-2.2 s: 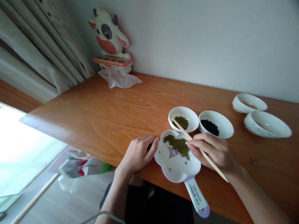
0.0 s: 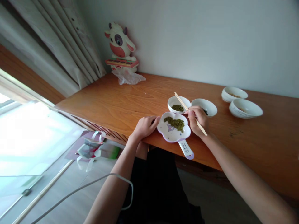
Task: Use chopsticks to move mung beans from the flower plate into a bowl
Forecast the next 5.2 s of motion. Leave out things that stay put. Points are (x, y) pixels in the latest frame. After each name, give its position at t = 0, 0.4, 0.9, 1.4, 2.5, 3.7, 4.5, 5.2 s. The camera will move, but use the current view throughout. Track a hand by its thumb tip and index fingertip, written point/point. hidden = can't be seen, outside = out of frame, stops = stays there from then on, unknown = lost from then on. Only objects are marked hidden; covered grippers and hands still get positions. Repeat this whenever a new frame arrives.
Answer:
pair of wooden chopsticks: (190, 114) (192, 113) (191, 117) (190, 119) (189, 120) stops

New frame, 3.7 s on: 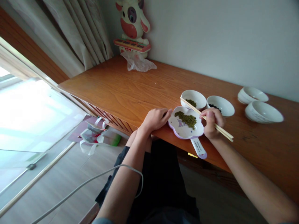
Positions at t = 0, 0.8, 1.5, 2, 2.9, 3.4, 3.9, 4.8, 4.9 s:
pair of wooden chopsticks: (206, 118) (206, 118) (206, 119) (208, 119) (209, 117) (216, 117) (211, 124) (215, 124) (214, 125)
right hand: (206, 114)/(202, 112) (210, 113)/(202, 117) (210, 113)/(202, 117) (209, 115)/(202, 113) (215, 113)/(202, 115) (221, 112)/(211, 115) (210, 121)/(200, 122) (211, 119)/(203, 122) (212, 120)/(203, 123)

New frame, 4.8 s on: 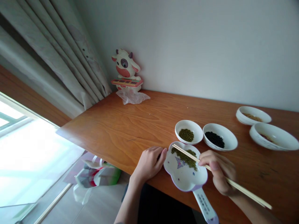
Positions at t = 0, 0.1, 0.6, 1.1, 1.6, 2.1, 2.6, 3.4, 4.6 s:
pair of wooden chopsticks: (215, 172) (215, 174) (210, 176) (217, 176) (217, 180) (219, 179) (211, 173) (209, 169) (212, 166)
right hand: (210, 164)/(201, 168) (211, 166)/(201, 170) (204, 172)/(198, 174) (211, 167)/(202, 174) (210, 171)/(201, 177) (212, 171)/(202, 177) (206, 164)/(197, 170) (205, 159)/(195, 166) (211, 155)/(198, 165)

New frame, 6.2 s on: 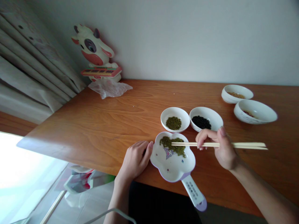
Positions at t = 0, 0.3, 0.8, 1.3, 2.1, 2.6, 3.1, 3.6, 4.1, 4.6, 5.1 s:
pair of wooden chopsticks: (216, 145) (224, 144) (224, 146) (224, 148) (222, 149) (222, 148) (219, 143) (208, 139) (211, 139) (208, 148) (206, 158)
right hand: (222, 129)/(201, 149) (231, 127)/(209, 151) (232, 128)/(211, 155) (234, 132)/(210, 156) (229, 132)/(208, 157) (222, 134)/(207, 157) (220, 123)/(205, 149) (204, 144)/(202, 141) (206, 134)/(199, 142) (197, 148)/(188, 155) (200, 149)/(193, 167)

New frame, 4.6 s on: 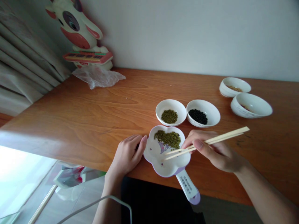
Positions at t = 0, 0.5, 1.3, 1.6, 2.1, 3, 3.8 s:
pair of wooden chopsticks: (206, 143) (202, 153) (215, 139) (219, 143) (229, 154) (227, 153) (223, 150)
right hand: (194, 143)/(183, 150) (197, 144)/(188, 163) (216, 127)/(199, 143) (225, 132)/(202, 149) (240, 147)/(213, 160) (217, 143)/(212, 158) (213, 142)/(204, 154)

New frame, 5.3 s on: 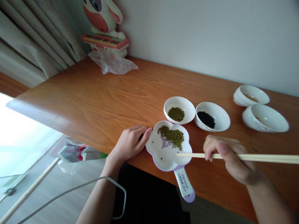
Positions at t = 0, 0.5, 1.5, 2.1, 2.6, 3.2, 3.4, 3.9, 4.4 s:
pair of wooden chopsticks: (235, 157) (232, 156) (232, 160) (231, 158) (218, 159) (219, 161) (218, 160) (218, 160) (238, 156)
right hand: (219, 147)/(210, 162) (243, 152)/(210, 159) (228, 150)/(209, 161) (240, 151)/(208, 159) (225, 155)/(199, 159) (219, 156)/(200, 161) (220, 157)/(198, 160) (215, 152)/(199, 160) (261, 150)/(219, 154)

